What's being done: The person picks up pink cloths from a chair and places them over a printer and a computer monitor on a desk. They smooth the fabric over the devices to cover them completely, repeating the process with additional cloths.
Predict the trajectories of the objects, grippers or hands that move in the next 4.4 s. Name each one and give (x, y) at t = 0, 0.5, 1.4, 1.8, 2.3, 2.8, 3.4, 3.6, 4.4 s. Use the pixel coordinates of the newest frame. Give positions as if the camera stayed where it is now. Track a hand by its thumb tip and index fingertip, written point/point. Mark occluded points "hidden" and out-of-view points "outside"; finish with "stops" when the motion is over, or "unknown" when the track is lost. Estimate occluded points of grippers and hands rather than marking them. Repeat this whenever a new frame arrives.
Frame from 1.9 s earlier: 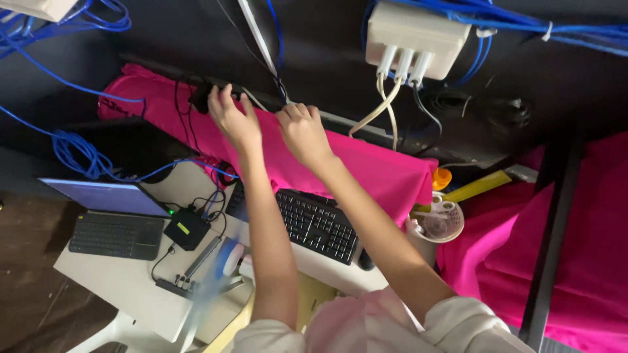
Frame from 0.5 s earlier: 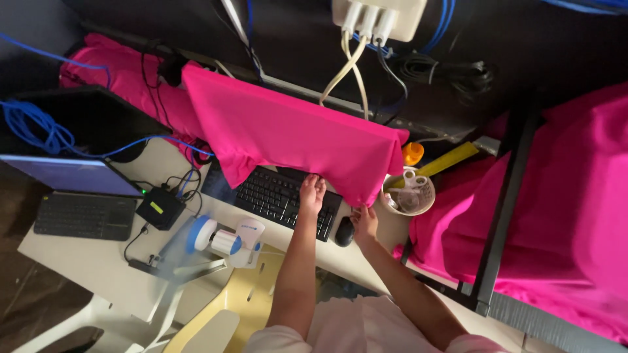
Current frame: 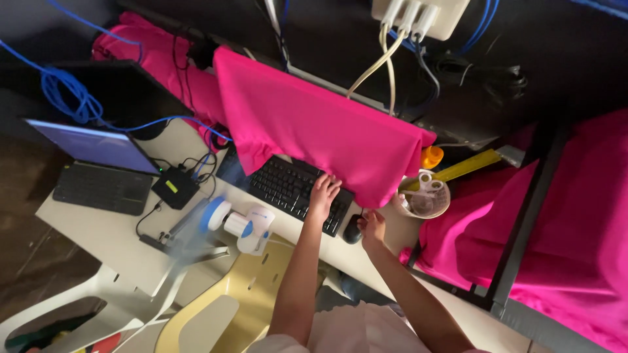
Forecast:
left hand: (327, 178)/(327, 173) (333, 215)/(334, 207) outside outside outside outside outside outside outside
right hand: (370, 211)/(367, 210) (336, 214)/(335, 207) outside outside outside outside outside outside outside

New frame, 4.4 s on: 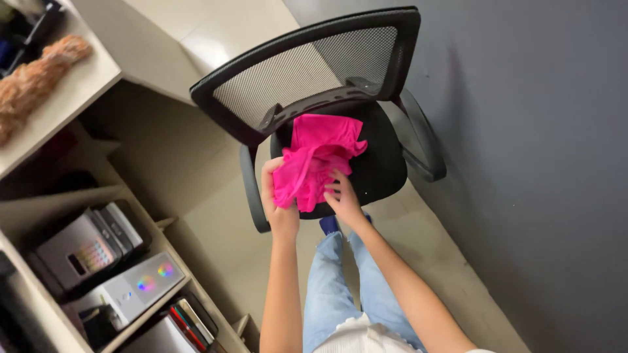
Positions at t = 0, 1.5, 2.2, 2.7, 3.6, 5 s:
pink cloth: (310, 173) outside outside outside outside outside
left hand: (290, 179)/(285, 164) outside outside outside outside outside
right hand: (325, 196)/(333, 171) outside outside outside outside outside

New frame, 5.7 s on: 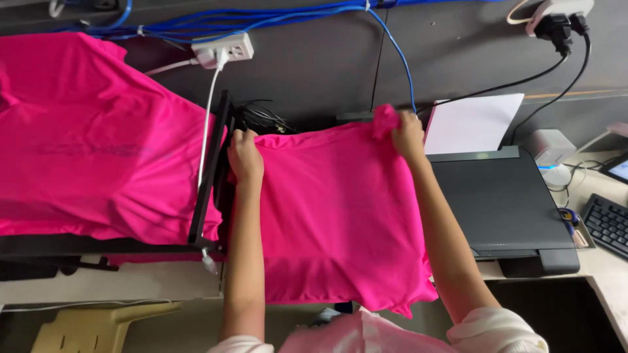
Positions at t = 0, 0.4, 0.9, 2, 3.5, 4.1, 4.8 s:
pink cloth: (334, 216) (326, 212) (329, 213) (315, 217) (323, 215) stops
left hand: (250, 143)/(254, 135) (282, 156)/(261, 141) (260, 137)/(256, 133) (259, 162)/(242, 150) (232, 283)/(230, 282) (226, 276)/(221, 269) (227, 272)/(222, 271)
right hand: (393, 129)/(397, 115) (320, 163)/(319, 142) (280, 161)/(284, 137) (288, 169)/(291, 145) (262, 313)/(259, 304) (227, 240)/(217, 235) (219, 240)/(214, 233)

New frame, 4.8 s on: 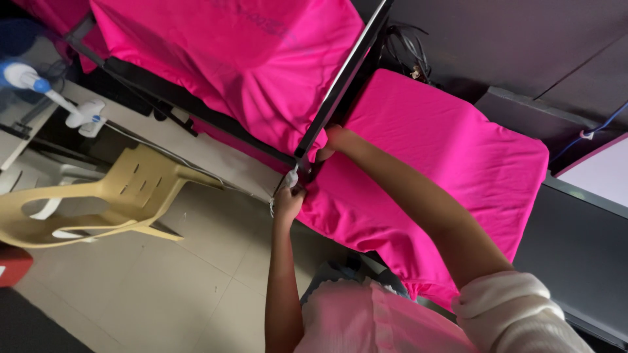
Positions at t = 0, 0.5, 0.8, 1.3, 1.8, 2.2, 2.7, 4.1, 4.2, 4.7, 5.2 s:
pink cloth: (427, 181) (428, 176) (426, 187) (441, 183) (437, 180) (441, 178) (435, 181) (442, 183) (437, 182) (443, 179) (452, 195)
left hand: (304, 191)/(299, 187) (304, 185)/(304, 180) (308, 197)/(304, 203) (365, 151)/(350, 123) (358, 141)/(335, 116) (368, 145)/(356, 121) (422, 175)/(420, 141) (374, 245)/(379, 234) (369, 243)/(373, 237) (376, 251)/(376, 245) (375, 224)/(373, 218)
right hand: (311, 159)/(308, 149) (311, 150)/(309, 136) (330, 158)/(325, 152) (328, 104)/(330, 98) (333, 92)/(333, 92) (353, 100)/(353, 95) (428, 176)/(446, 145) (419, 296)/(422, 278) (421, 285)/(421, 269) (425, 290)/(431, 279) (442, 284)/(450, 263)

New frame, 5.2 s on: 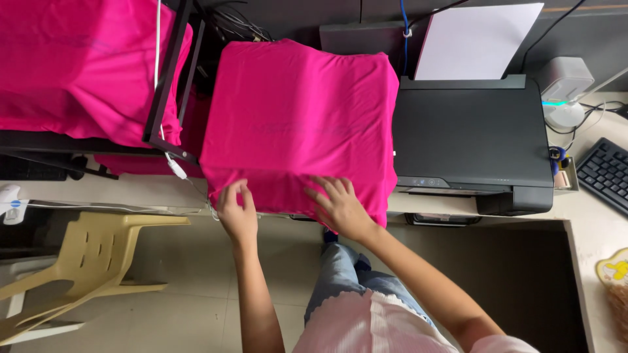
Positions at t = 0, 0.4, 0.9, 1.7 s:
pink cloth: (299, 132) (289, 127) (299, 145) (302, 134)
left hand: (246, 184)/(242, 179) (239, 80)/(224, 63) (241, 60)/(236, 53) (326, 101)/(317, 75)
right hand: (315, 208)/(307, 187) (278, 123)/(274, 96) (270, 76)/(275, 52) (357, 104)/(367, 76)

